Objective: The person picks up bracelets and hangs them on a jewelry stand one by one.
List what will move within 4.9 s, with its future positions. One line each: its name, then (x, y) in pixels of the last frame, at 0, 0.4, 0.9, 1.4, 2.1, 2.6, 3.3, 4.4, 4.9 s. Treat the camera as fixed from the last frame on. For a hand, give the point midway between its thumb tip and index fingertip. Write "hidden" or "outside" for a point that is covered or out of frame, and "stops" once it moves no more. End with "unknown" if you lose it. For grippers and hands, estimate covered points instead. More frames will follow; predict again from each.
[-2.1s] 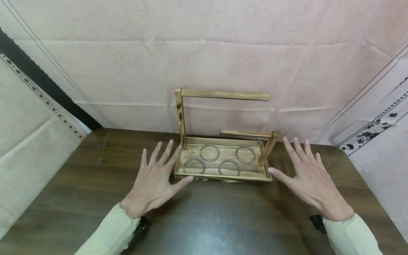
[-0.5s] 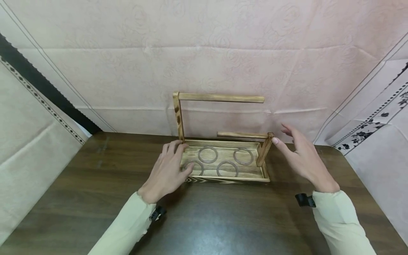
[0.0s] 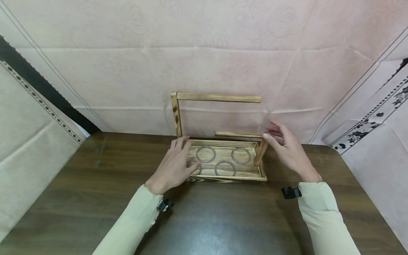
left hand: (196, 152) (201, 152) (206, 150) (208, 151) (210, 152) (216, 158) (223, 158) (229, 159) (227, 166)
right hand: (266, 127) (261, 132) (259, 135) stops

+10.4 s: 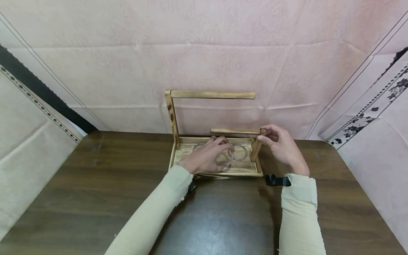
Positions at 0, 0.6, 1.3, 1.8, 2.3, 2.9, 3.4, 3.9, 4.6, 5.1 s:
translucent pale purple bangle: (223, 158) (221, 156) (219, 155) (215, 154) (212, 153) (208, 151) (204, 150) (202, 146) (201, 141) (201, 138)
left hand: (229, 162) (227, 159) (225, 160) (221, 159) (216, 158) (212, 154) (208, 151) (206, 148) (205, 143) (204, 139)

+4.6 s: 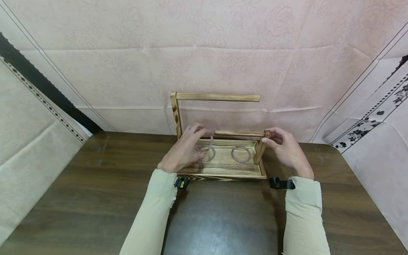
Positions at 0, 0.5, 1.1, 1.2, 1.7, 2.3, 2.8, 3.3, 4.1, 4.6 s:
translucent pale purple bangle: (205, 142) (205, 140) (206, 139) (206, 139) (210, 139) (216, 140) (220, 140) (222, 140) (226, 141) (229, 142)
left hand: (209, 144) (208, 141) (209, 138) (210, 138) (212, 137) (217, 138) (219, 139) (221, 139) (226, 140) (228, 141)

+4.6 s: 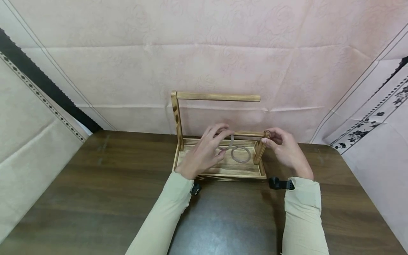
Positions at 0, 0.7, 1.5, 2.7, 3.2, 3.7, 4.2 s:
translucent pale purple bangle: (229, 142) (231, 142) (234, 141) (241, 142) (244, 142) (247, 143) (249, 143)
left hand: (228, 141) (230, 141) (233, 141) (240, 141) (244, 142) (247, 144) (249, 145)

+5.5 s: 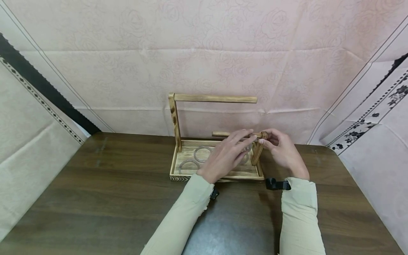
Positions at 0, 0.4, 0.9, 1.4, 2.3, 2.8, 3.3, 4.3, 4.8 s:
left hand: (250, 145) (250, 144) (249, 144) (241, 149) (231, 160) (233, 160) (239, 161) (244, 163) (243, 163)

